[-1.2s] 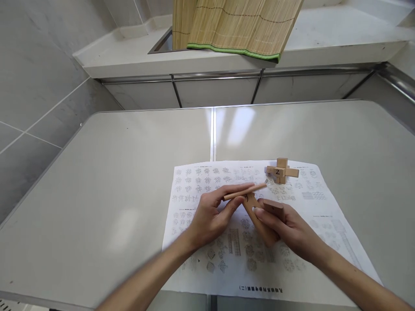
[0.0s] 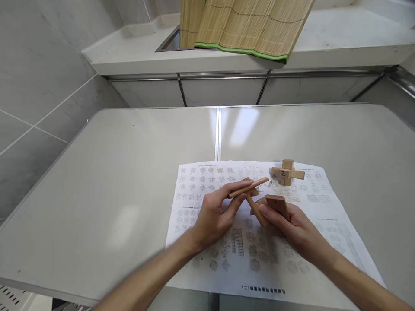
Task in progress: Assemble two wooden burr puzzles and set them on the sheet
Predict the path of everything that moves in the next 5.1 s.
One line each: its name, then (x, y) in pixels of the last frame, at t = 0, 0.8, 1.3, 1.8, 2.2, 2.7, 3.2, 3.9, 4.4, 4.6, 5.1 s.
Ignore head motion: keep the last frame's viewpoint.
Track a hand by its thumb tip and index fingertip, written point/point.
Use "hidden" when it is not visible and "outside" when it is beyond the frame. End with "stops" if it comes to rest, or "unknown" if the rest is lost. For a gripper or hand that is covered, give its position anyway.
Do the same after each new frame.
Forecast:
wooden puzzle slat with a slot: (249, 187) (261, 195) (248, 184) (252, 194) (252, 196) (257, 204) (252, 205) (261, 201) stops
notched wooden puzzle piece marked 3: (257, 208) (251, 189) (244, 187) (250, 195) (250, 194) (253, 197) (255, 199) (252, 194) (253, 193) (254, 194) (251, 199)
darker wooden puzzle piece: (277, 206) (275, 206) (280, 187) (279, 183) (278, 189) (275, 196) (267, 201) (256, 198) stops
left hand: (246, 197)/(257, 183) (254, 208)/(270, 193) (242, 191)/(247, 184) (267, 221)/(255, 194) (266, 220)/(257, 194) (270, 227)/(259, 197) (270, 229)/(261, 201) (252, 202)/(259, 201) (248, 204)/(258, 201) (246, 204)/(260, 203) (240, 205)/(256, 201)
right hand: (257, 205)/(274, 224) (257, 203)/(256, 214) (287, 187)/(266, 192) (275, 189)/(267, 192) (279, 198)/(259, 177) (271, 205)/(267, 177) (274, 211)/(264, 182) (265, 204)/(260, 195) (268, 205)/(265, 199) (269, 206)/(269, 202) (266, 208)/(271, 205)

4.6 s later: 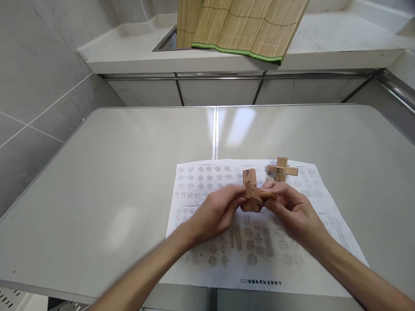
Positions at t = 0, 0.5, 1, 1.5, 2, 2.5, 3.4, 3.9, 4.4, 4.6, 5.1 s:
wooden puzzle slat with a slot: (259, 195) (259, 196) (258, 196) (257, 197) (257, 198) (256, 205) (255, 208) (249, 200) (247, 195) (243, 195) (252, 185)
notched wooden puzzle piece marked 3: (250, 190) (248, 195) (249, 196) (248, 196) (247, 198) (255, 202) (254, 208) (252, 204) (248, 200) (247, 197) (251, 184)
darker wooden puzzle piece: (253, 194) (252, 193) (250, 191) (251, 192) (248, 192) (264, 205) (249, 206) (244, 194) (240, 196) (241, 196) (251, 189)
left hand: (243, 200)/(256, 198) (237, 201)/(252, 197) (241, 198)/(252, 199) (240, 199)/(253, 198) (242, 198)/(249, 203) (267, 245)/(248, 174) (266, 247)/(251, 183) (264, 238)/(248, 182) (259, 227)/(246, 181) (256, 220)/(241, 179) (253, 211)/(237, 167)
right hand: (265, 201)/(265, 198) (262, 203)/(267, 200) (261, 203)/(262, 197) (261, 205)/(263, 200) (261, 205)/(261, 201) (269, 207)/(268, 204) (261, 210)/(251, 205) (256, 210)/(248, 198) (256, 202)/(251, 192) (263, 194)/(258, 193) (256, 194)/(255, 201)

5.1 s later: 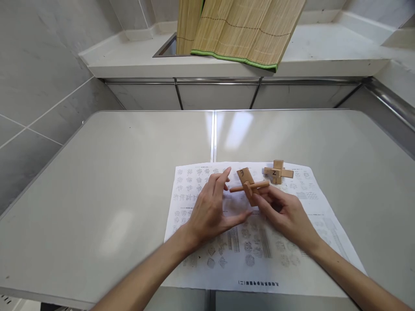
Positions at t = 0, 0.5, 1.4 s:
wooden puzzle slat with a slot: (250, 187) (260, 177) (257, 175)
notched wooden puzzle piece marked 3: (248, 186) (258, 176) (256, 175)
darker wooden puzzle piece: (249, 191) (256, 181) (254, 178)
left hand: (250, 212)/(235, 170) (242, 203)/(239, 185) (236, 212)/(231, 222)
right hand: (254, 196)/(253, 203) (259, 186)/(265, 194) (247, 211)/(261, 224)

